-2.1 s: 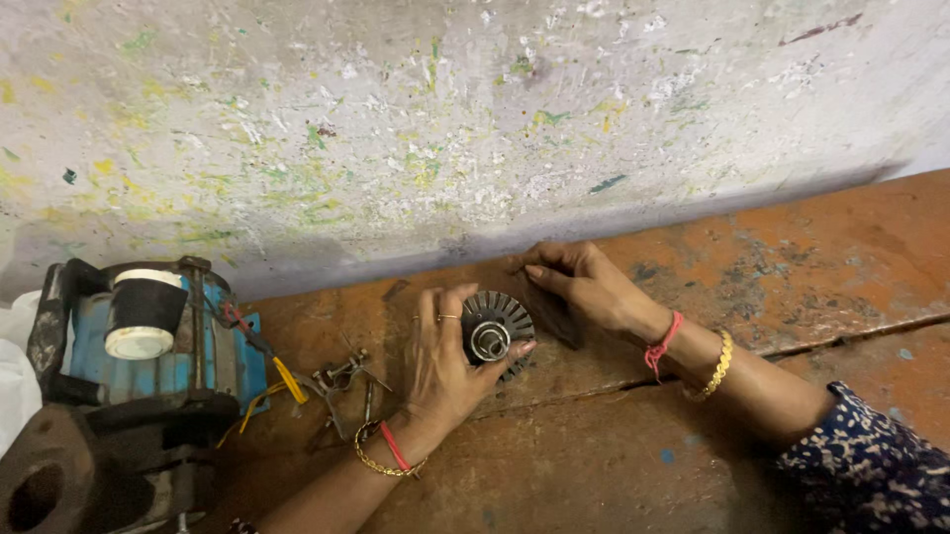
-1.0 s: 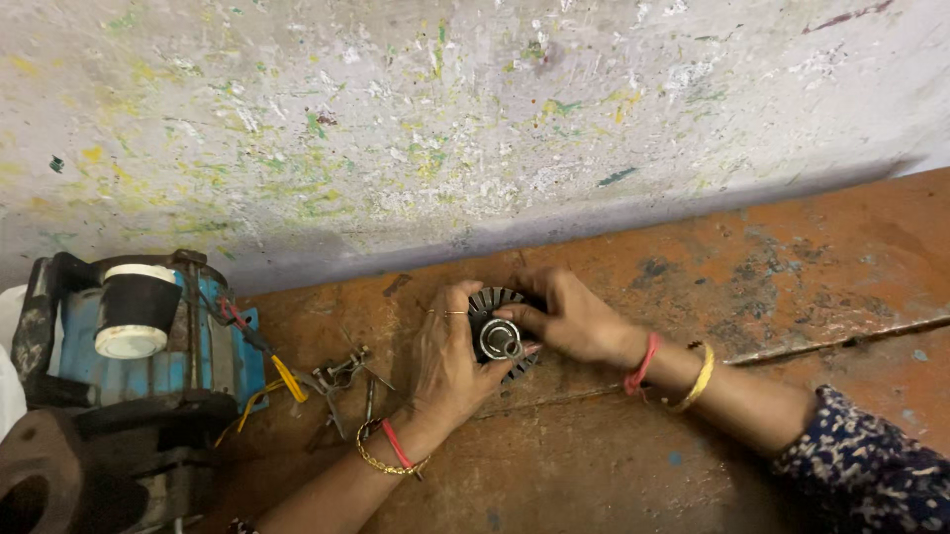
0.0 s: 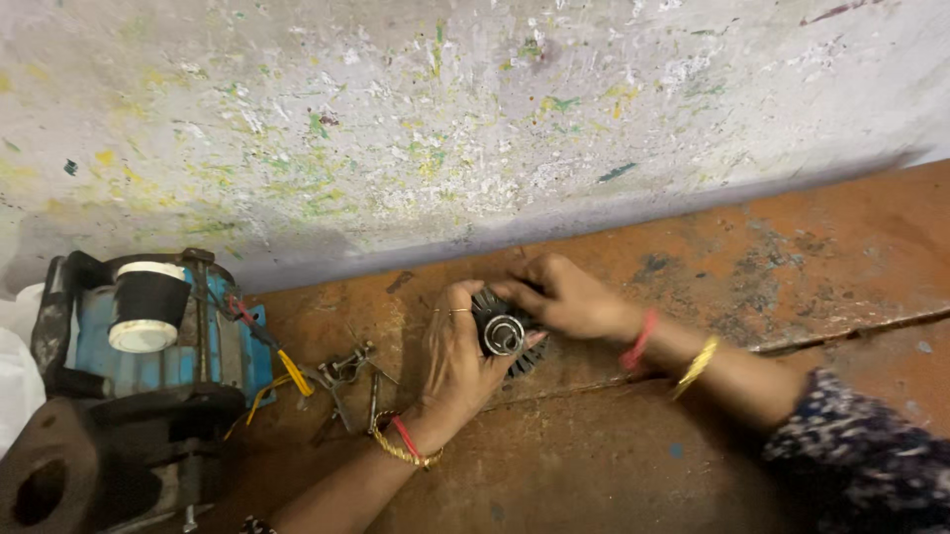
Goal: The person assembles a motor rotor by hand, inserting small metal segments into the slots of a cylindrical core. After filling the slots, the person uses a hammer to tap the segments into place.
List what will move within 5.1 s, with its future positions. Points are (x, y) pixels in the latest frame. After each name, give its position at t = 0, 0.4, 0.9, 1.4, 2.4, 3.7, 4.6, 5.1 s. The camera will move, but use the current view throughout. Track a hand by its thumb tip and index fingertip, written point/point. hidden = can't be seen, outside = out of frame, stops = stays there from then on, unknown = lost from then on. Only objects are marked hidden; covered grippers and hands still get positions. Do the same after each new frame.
flat dark metal bar: (534, 291) hidden hidden hidden (555, 298) (535, 299) (587, 315) (587, 315)
hammer with wooden handle: hidden hidden hidden hidden hidden (937, 346) (907, 313) (807, 324)
left hand: (538, 336)/(478, 287) (532, 331)/(481, 288) (534, 335)/(483, 286) (532, 334)/(475, 286) (538, 337)/(463, 288) (540, 345)/(483, 284) (536, 353)/(478, 271) (540, 374)/(484, 273)
right hand: (499, 291)/(495, 295) (502, 284)/(518, 293) (499, 288)/(519, 299) (506, 284)/(518, 291) (528, 294)/(527, 285) (502, 294)/(519, 306) (836, 296)/(916, 283) (785, 286)/(771, 275)

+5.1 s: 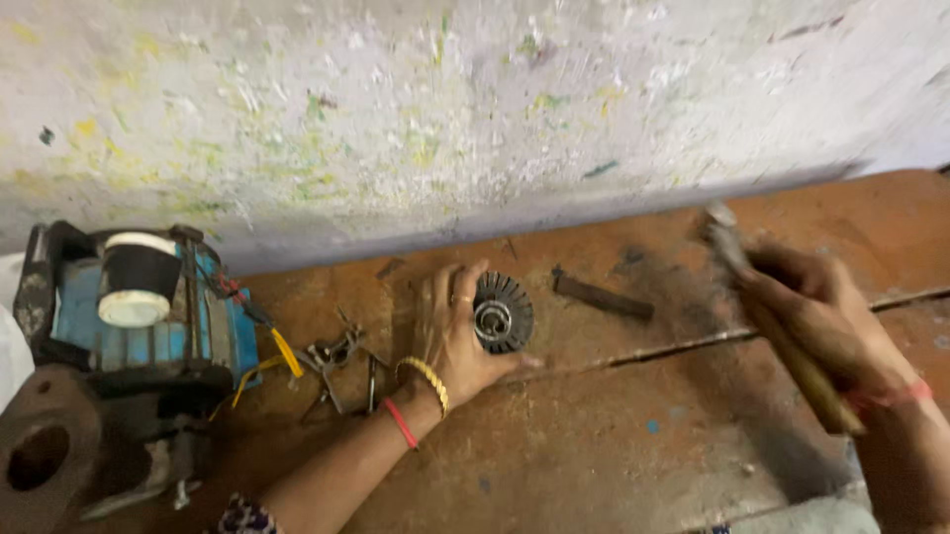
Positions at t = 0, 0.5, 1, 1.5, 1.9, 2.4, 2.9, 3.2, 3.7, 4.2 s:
hammer with wooden handle: (775, 319) (617, 292) (624, 282) (622, 276) (625, 278) (625, 280) (624, 287) (622, 289) (636, 294) (635, 295)
left hand: (532, 365)/(481, 267) (508, 346)/(476, 261) (519, 341)/(482, 267) (518, 340)/(483, 250) (516, 338)/(483, 275) (520, 342)/(484, 270) (519, 340)/(485, 265) (525, 335)/(480, 251) (504, 342)/(476, 251) (510, 340)/(476, 256)
right hand: (755, 287)/(742, 277) (587, 316)/(563, 267) (579, 294)/(564, 260) (580, 287)/(567, 260) (579, 293)/(576, 273) (586, 295)/(579, 273) (585, 305)/(573, 281) (579, 296)/(569, 272) (574, 287)/(575, 272) (571, 296)/(574, 276)

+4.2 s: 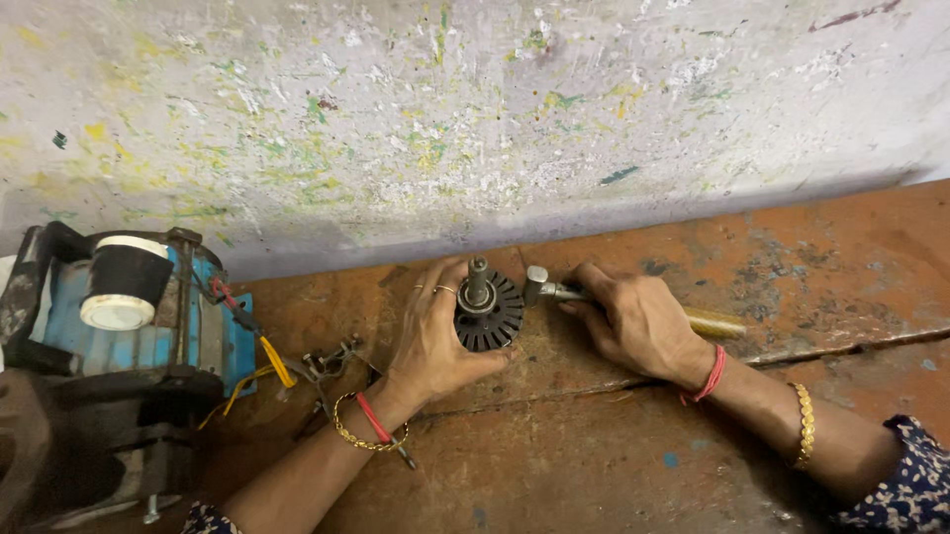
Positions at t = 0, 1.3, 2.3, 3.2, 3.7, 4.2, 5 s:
hammer with wooden handle: (629, 307) (628, 298) (630, 291) (628, 295) (632, 292) (637, 290) (631, 304)
left hand: (507, 352)/(470, 263) (501, 353)/(472, 266) (497, 345)/(469, 264) (511, 348)/(449, 252) (510, 354)/(469, 268) stops
right hand: (572, 306)/(575, 285) (596, 313)/(576, 287) (578, 297)/(579, 269) (576, 305)/(570, 276) (596, 294)/(580, 276) (586, 292)/(591, 273) (596, 324)/(557, 288)

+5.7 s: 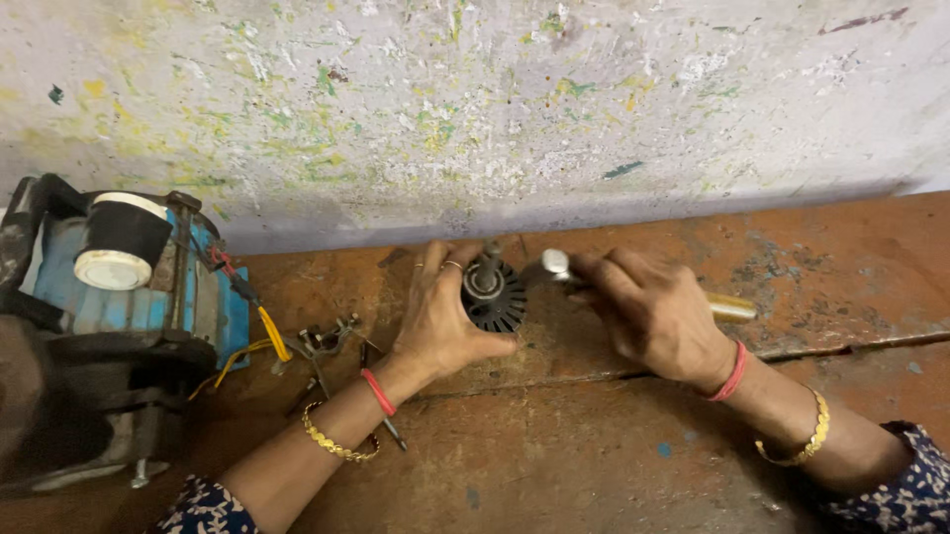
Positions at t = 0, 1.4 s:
left hand: (509, 342)/(476, 251) (508, 339)/(456, 223)

